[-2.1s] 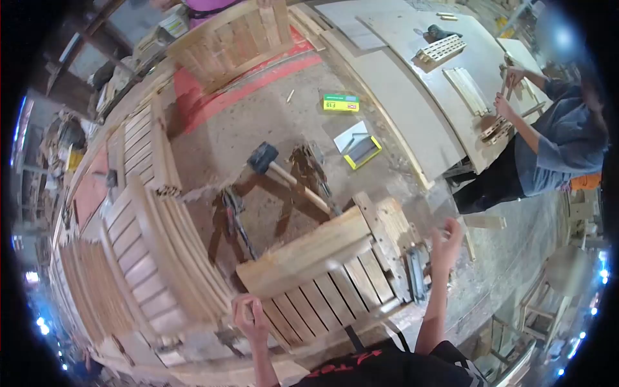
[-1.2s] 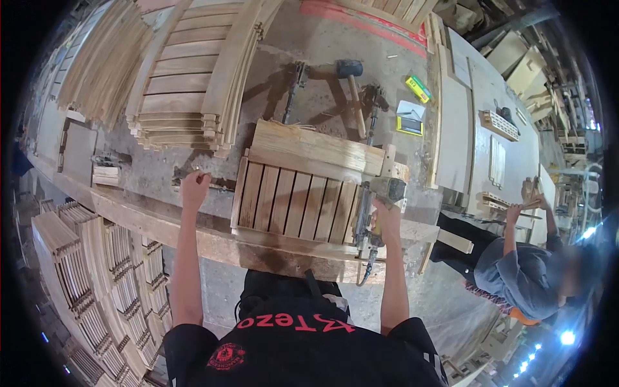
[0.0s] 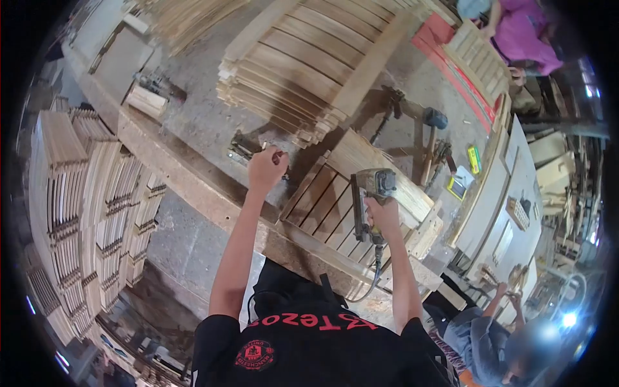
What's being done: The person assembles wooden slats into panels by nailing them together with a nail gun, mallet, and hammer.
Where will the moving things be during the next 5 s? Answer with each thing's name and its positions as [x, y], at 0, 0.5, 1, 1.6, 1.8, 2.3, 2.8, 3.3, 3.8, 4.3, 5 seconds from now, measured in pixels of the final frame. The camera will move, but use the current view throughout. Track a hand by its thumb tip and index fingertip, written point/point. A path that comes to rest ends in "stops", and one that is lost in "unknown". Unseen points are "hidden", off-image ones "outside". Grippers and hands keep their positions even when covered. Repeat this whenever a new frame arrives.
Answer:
pneumatic nail gun: [371, 198] [334, 236] [314, 262] [352, 284] [359, 286] [371, 293] [398, 296] [416, 281] stops
pale slatted wooden panel: [334, 208] [334, 208] [334, 208] [334, 208] [334, 208] [334, 208] [334, 208] [334, 208] [334, 208] [337, 217] [344, 215]
left hand: [285, 155]/[280, 155] [291, 158]/[283, 160] [289, 155]/[282, 156] [285, 153]/[282, 152] [283, 151]/[281, 151] [281, 149]/[279, 149] [278, 172]/[268, 168] [362, 141]/[364, 157] [431, 70]/[438, 92] [310, 197]/[303, 187] [316, 208]/[306, 193]
right hand: [366, 199]/[370, 205] [328, 249]/[334, 243] [316, 275]/[325, 257] [353, 297]/[364, 281] [361, 301]/[370, 284] [374, 307]/[383, 294] [398, 299]/[399, 297] [418, 218]/[423, 213] [404, 209]/[410, 204] [398, 201]/[413, 190] [379, 273]/[385, 266]

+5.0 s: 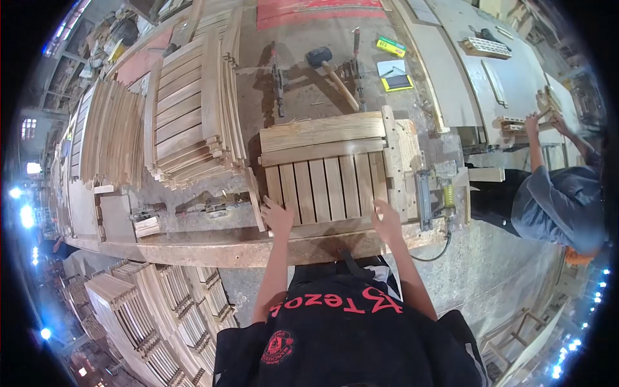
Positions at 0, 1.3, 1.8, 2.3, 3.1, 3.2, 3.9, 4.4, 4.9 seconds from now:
pale slatted wooden panel: [326, 190] [367, 179] [151, 166] [53, 138] [73, 147] [71, 145] [78, 140] stops
darker slatted wooden panel: [182, 99] [182, 99] [182, 99] [182, 99] [182, 99] [182, 99] [182, 99] [179, 102] [161, 130]
left hand: [283, 203]/[267, 199] [351, 203]/[350, 179] [110, 222]/[124, 214] [42, 196]/[49, 184] [73, 159]/[71, 155] [70, 162]/[68, 157] [75, 166]/[73, 161] [80, 168]/[72, 158] [164, 200]/[184, 190]
right hand: [373, 213]/[376, 203] [382, 201]/[387, 179] [196, 126]/[221, 94] [77, 179]/[71, 164] [163, 195]/[166, 187] [162, 195]/[166, 187] [156, 193]/[159, 185] [196, 121]/[216, 111] [171, 160]/[194, 153]

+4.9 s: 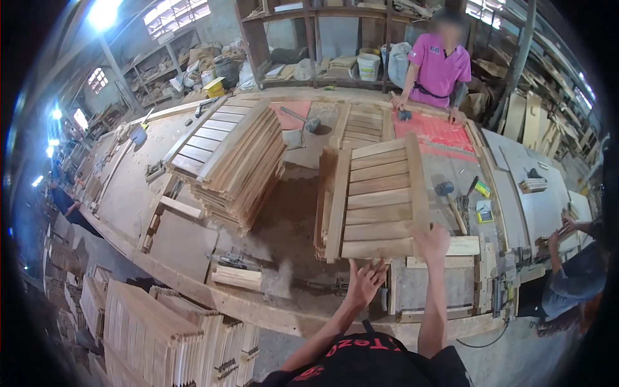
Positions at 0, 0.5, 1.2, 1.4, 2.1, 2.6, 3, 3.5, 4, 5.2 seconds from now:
darker slatted wooden panel: [377, 201] [412, 261] [442, 285] [440, 285] [437, 287] [438, 288] [435, 291] [430, 292] stops
metal toggle clamp: [334, 286] [334, 286] [334, 286] [334, 286] [334, 286] [329, 291] [374, 278] stops
left hand: [353, 262]/[372, 260] [377, 280]/[366, 277] [404, 289]/[394, 287] [401, 300]/[396, 298] [402, 302]/[397, 300] [289, 277]/[289, 280] [369, 281]/[365, 290] [461, 235]/[458, 235] [422, 160]/[418, 164] [437, 236]/[435, 239]
right hand: [412, 231]/[427, 233] [446, 323]/[446, 311] [460, 306]/[463, 304] [458, 306]/[461, 304] [455, 307]/[459, 305] [455, 307]/[459, 305] [456, 308]/[459, 305] [473, 248]/[476, 247] [469, 184]/[471, 192] [512, 263]/[516, 261]

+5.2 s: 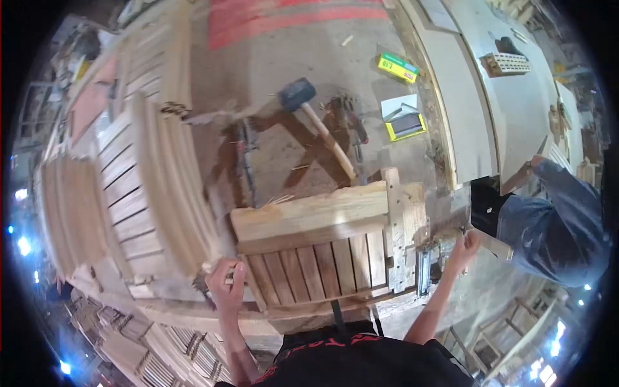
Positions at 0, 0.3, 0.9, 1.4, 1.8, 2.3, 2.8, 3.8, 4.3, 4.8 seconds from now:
pneumatic nail gun: [432, 261] [428, 262] [390, 266] [383, 267] [352, 274] [297, 278] [260, 281] [286, 331] [314, 328] [368, 318]
metal toggle clamp: [205, 281] [214, 286] [214, 287] [214, 286] [213, 285] [203, 293] [198, 298] [196, 300] [200, 297] [212, 287]
left hand: [235, 264]/[235, 266] [216, 290]/[215, 288] [209, 286]/[212, 286] [205, 285]/[209, 282] [205, 283]/[209, 280] [201, 286]/[204, 283] [199, 289]/[202, 286] [198, 290]/[201, 289] [199, 288]/[201, 284] [199, 284]/[203, 282]
right hand: [454, 233]/[464, 226] [440, 259]/[446, 249] [387, 261]/[390, 264] [380, 264]/[383, 272] [348, 270]/[353, 278] [293, 279]/[302, 280] [259, 282]/[269, 285] [296, 343]/[290, 323] [323, 341]/[321, 321] [377, 331]/[373, 310]

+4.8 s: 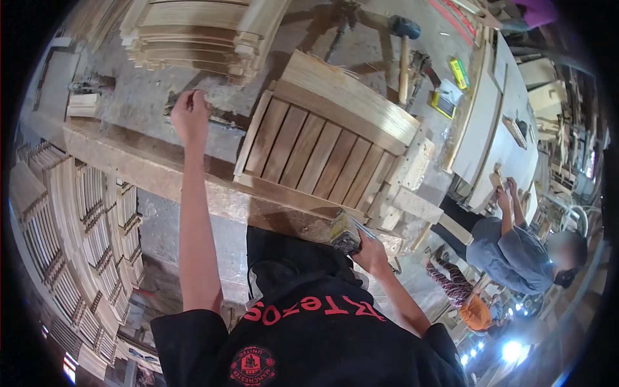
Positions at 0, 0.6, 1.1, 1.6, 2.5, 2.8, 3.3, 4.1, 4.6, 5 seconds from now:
pneumatic nail gun: [347, 235] [366, 241] [370, 240] [339, 133] [366, 166] [410, 218] stops
darker slatted wooden panel: [317, 157] [317, 157] [317, 157] [317, 157] [317, 157] [317, 157] [317, 157] [311, 155] [318, 153] [329, 162]
narrow wooden spacer strip: [252, 134] [252, 134] [252, 134] [252, 134] [252, 134] [252, 134] [251, 129] [248, 122] [242, 120] [242, 120]
metal toggle clamp: [200, 112] [204, 112] [204, 111] [193, 114] [183, 111] [175, 111] stops
left hand: [200, 92]/[203, 95] [200, 93]/[202, 95] [200, 95]/[201, 95] [198, 95]/[199, 96] [214, 111]/[209, 112] [277, 135]/[250, 168] outside [241, 156]/[232, 147] [282, 154]/[259, 134] [308, 185]/[308, 179]
right hand: [353, 253]/[358, 228] [368, 256]/[376, 236] [371, 252]/[379, 238] [335, 130]/[339, 140] [373, 155]/[370, 165] [426, 215]/[420, 213] [449, 88]/[432, 81] [380, 124]/[386, 120] [368, 198]/[382, 194] [373, 180]/[378, 177]

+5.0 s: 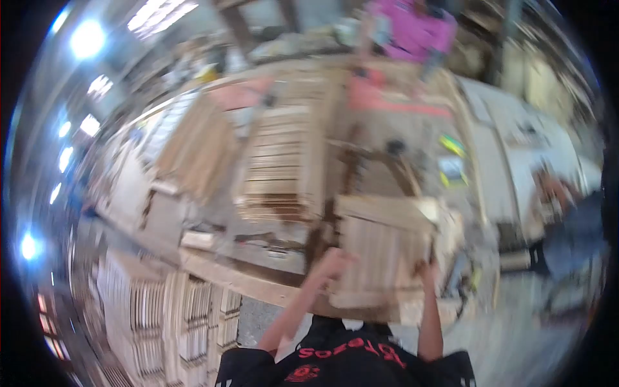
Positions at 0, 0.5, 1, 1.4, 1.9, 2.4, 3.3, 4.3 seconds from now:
darker slatted wooden panel: [382, 259] [280, 220] [146, 132] [155, 123] [157, 131] [160, 126] stops
slatted wooden panel: [276, 155] [276, 155] [276, 155] [276, 155] [276, 155] [276, 155] [279, 155] [319, 234]
left hand: [354, 262]/[356, 261] [206, 232]/[223, 238] [114, 181]/[123, 171] [129, 151]/[129, 158] [163, 150]/[160, 144] [155, 152]/[153, 148] [153, 164]/[151, 160] [253, 241]/[259, 246]
right hand: [421, 260]/[425, 258] [346, 229]/[354, 212] [204, 197]/[200, 190] [271, 262]/[276, 258] [280, 266]/[288, 262] [255, 247]/[262, 243] [298, 168]/[318, 164] [357, 286]/[367, 263]

